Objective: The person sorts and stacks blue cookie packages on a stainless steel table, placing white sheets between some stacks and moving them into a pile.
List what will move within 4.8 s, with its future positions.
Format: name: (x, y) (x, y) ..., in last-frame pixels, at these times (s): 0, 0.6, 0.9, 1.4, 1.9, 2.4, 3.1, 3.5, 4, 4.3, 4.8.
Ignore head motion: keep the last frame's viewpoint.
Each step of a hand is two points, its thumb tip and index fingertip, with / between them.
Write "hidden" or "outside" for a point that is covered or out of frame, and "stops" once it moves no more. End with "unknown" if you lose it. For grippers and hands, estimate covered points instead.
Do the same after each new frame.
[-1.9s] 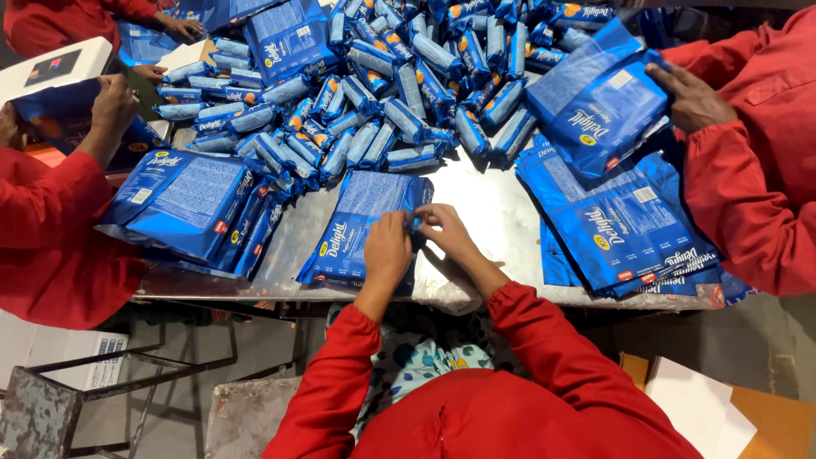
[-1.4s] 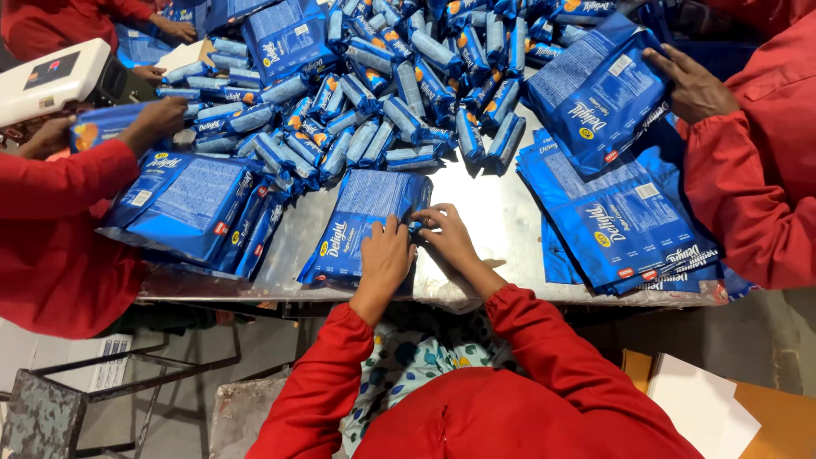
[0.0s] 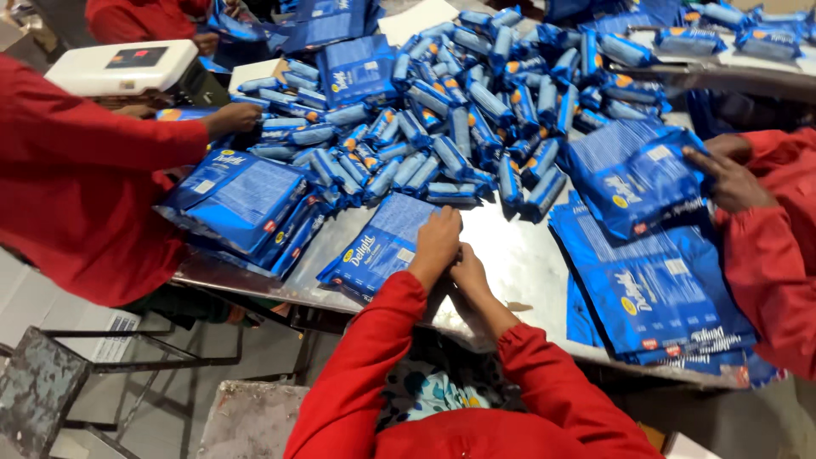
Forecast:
blue Delight cookie bag: (383, 249) (381, 247) (382, 250) (386, 244) (390, 247) (389, 233) (393, 233) (389, 228) (371, 247) stops
white card sheet: outside outside outside outside outside outside outside outside (457, 352) (416, 320) (426, 305)
left hand: (453, 229)/(454, 222) (442, 248)/(441, 223) (428, 278)/(420, 239) (419, 277)/(421, 244) (377, 307)/(378, 268) (363, 293)/(360, 265) (367, 282)/(361, 259) (365, 281)/(366, 259) (359, 288)/(370, 262) (356, 292)/(372, 262) (368, 297)/(384, 278)
right hand: (449, 263)/(453, 243) (447, 257)/(455, 243) (461, 244)/(456, 222) (449, 269)/(442, 241) (418, 281)/(419, 248) (695, 402)/(732, 391) outside/(696, 447) outside (502, 349)/(488, 330) (464, 318)/(457, 300) (456, 316)/(452, 297)

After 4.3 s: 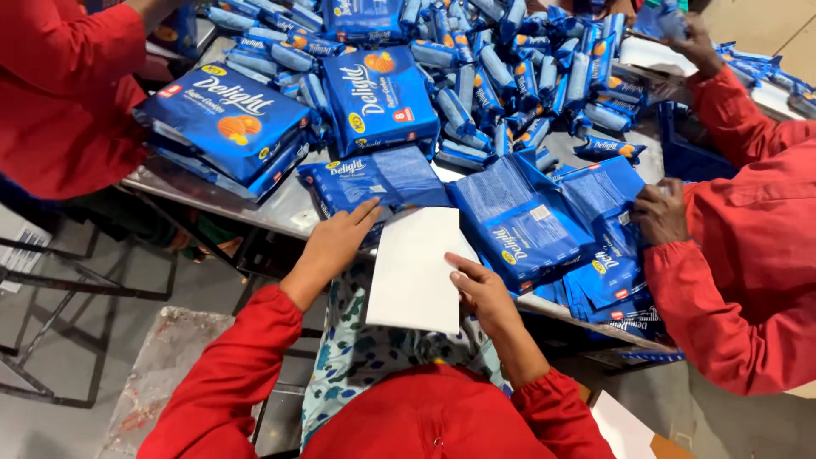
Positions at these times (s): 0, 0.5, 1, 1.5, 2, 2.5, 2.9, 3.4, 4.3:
blue Delight cookie bag: (375, 187) (364, 193) (376, 195) (379, 202) (380, 202) (385, 205) (378, 208) (384, 214) (344, 221)
white card sheet: (416, 269) (433, 257) (426, 250) (427, 249) (412, 244) (410, 250) hidden hidden hidden
left hand: (355, 234)/(377, 206) (353, 245)/(374, 229) (375, 258)/(386, 240) (366, 269)/(385, 242) (371, 276)/(375, 252) (371, 273)/(373, 261) (378, 285)/(386, 265) (372, 280)/(386, 265) (273, 212)/(281, 210)
right hand: (456, 277)/(449, 260) (446, 275)/(444, 257) (444, 267)/(446, 248) (446, 261)/(449, 244) (423, 242)/(424, 227) (417, 245)/(419, 234) (397, 232)/(397, 220) (455, 221)/(457, 200) (448, 232)/(454, 210)

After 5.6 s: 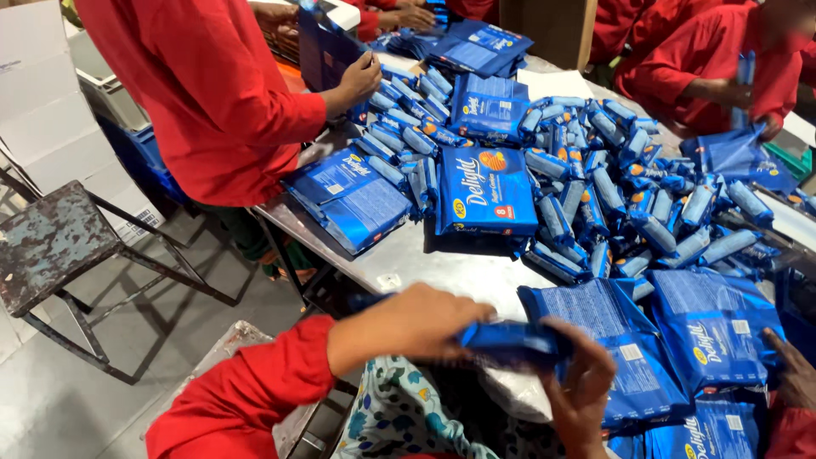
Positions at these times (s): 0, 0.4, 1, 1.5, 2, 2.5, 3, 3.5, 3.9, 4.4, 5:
blue Delight cookie bag: (491, 338) (384, 163) (376, 177) stops
blue Delight cookie bag: (606, 351) (606, 351) (587, 345) (487, 314) (484, 278) (484, 269) (461, 277) (450, 277) stops
white card sheet: hidden hidden hidden outside outside outside (575, 444) (481, 362) (471, 342) (474, 344) (479, 345)
left hand: (472, 361)/(490, 320) (388, 179)/(404, 164) (397, 235)/(407, 215) (511, 396)/(527, 351) (436, 324)/(458, 308) (440, 313)/(458, 300) (416, 318)/(431, 300) (411, 325)/(445, 302) (425, 335)/(445, 316) (410, 341)/(440, 319) (411, 342)/(437, 321)
right hand: (526, 369)/(569, 335) (494, 369)/(504, 347) (616, 338)/(629, 326) (529, 382)/(522, 366) outside outside (605, 454)/(593, 429) (507, 371)/(506, 350) (479, 343)/(485, 321) (493, 349)/(495, 332) (495, 356)/(495, 336)

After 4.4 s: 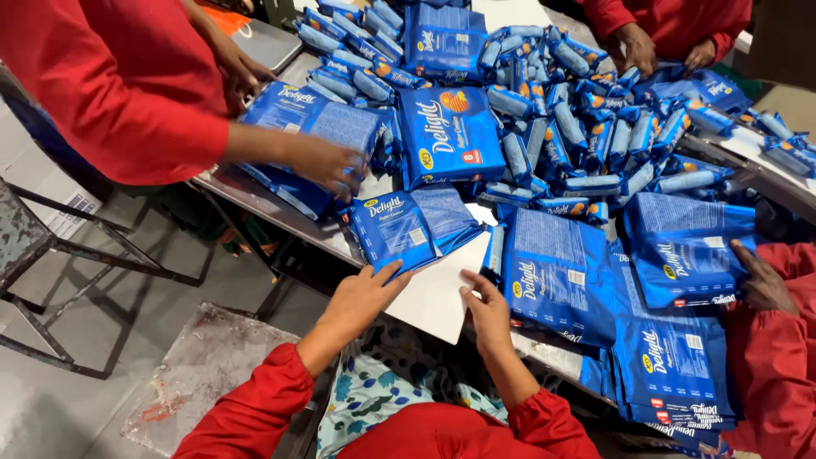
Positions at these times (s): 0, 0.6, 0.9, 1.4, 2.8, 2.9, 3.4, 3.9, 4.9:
blue Delight cookie bag: (413, 229) (415, 225) (410, 226) (407, 231) (398, 236) (399, 231) (408, 219) (324, 133) (311, 129)
blue Delight cookie bag: (557, 274) (557, 274) (557, 274) (557, 274) (557, 274) (557, 274) (557, 274) (557, 274) (510, 273)
left hand: (378, 295)/(406, 269) (380, 296)/(403, 272) (378, 295)/(403, 269) (377, 308)/(406, 273) (400, 305)/(421, 277) (397, 313)/(413, 277) (373, 207)/(381, 200) (255, 150)/(267, 146) (469, 246)/(469, 229)
right hand: (463, 291)/(463, 274) (465, 297)/(464, 278) (464, 291)/(464, 273) (468, 281)/(487, 265) (434, 260)/(432, 258) (438, 254)/(432, 255) (462, 282)/(460, 275) (463, 290)/(462, 280) (528, 310)/(533, 292)

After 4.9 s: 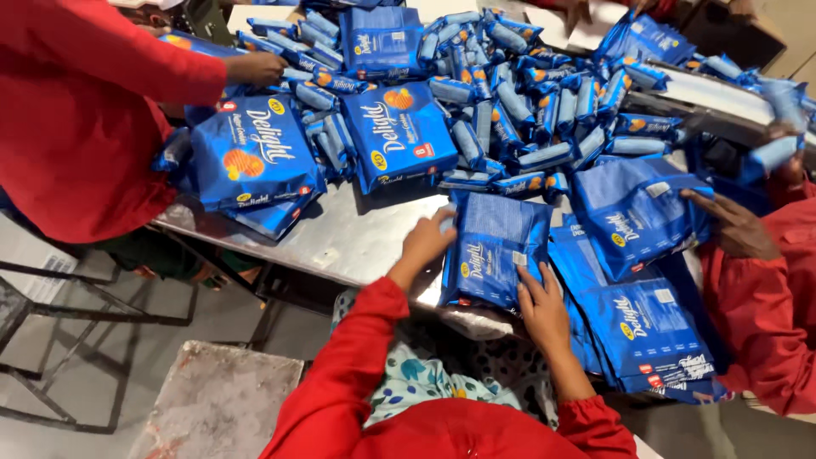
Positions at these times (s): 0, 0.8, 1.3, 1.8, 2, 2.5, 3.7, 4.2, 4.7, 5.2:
blue Delight cookie bag: (497, 252) (433, 226) (447, 221) (426, 211) (408, 219) (399, 220) (396, 223) (398, 225) (400, 228) (391, 230)
white card sheet: hidden outside outside outside (664, 392) (447, 309) (438, 264) hidden hidden hidden
left hand: (453, 232)/(451, 214) (399, 265)/(418, 236) (395, 257)/(417, 230) (380, 264)/(395, 223) (387, 264)/(384, 232) (381, 270)/(391, 258) (375, 288)/(399, 254) (388, 293)/(413, 258) (374, 295)/(397, 264) (375, 276)/(392, 257)
right hand: (519, 288)/(522, 268) (592, 453)/outside outside/(655, 456) outside (730, 438)/(746, 399) (485, 314)/(472, 301) (458, 267)/(455, 249) (426, 245)/(421, 236) (417, 257)/(420, 241) (449, 262)/(451, 258)

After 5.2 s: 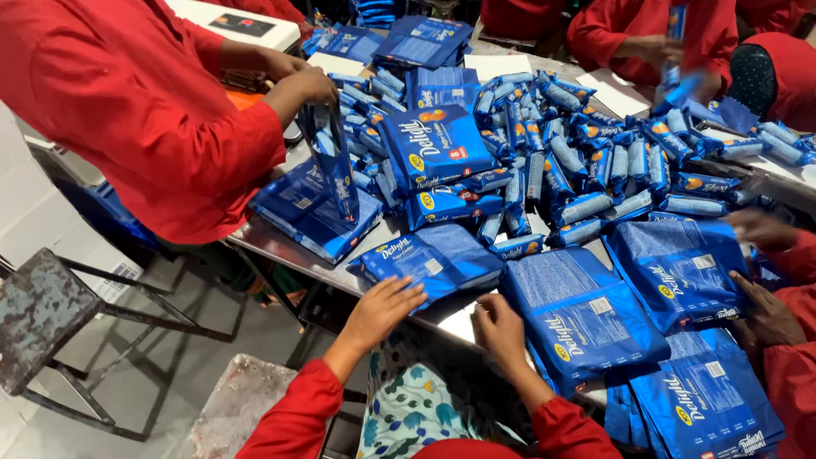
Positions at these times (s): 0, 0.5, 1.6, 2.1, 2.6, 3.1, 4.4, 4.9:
blue Delight cookie bag: (427, 265) (434, 251) (390, 260) (320, 164) (320, 174) (320, 174) hidden hidden
blue Delight cookie bag: (583, 319) (583, 319) (583, 319) (583, 319) (583, 319) (523, 305) (489, 278) (491, 274)
left hand: (406, 309)/(425, 292) (365, 222)/(370, 219) (318, 251)/(335, 247) (244, 206)/(250, 194) (274, 209)/(280, 201) (525, 368)/(534, 338) (463, 320)/(474, 302) (463, 318)/(474, 301)
right hand: (476, 305)/(477, 301) (485, 303)/(483, 297) (482, 304)/(481, 299) (478, 307)/(477, 301) (488, 316)/(483, 305) (542, 329)/(557, 312) outside outside

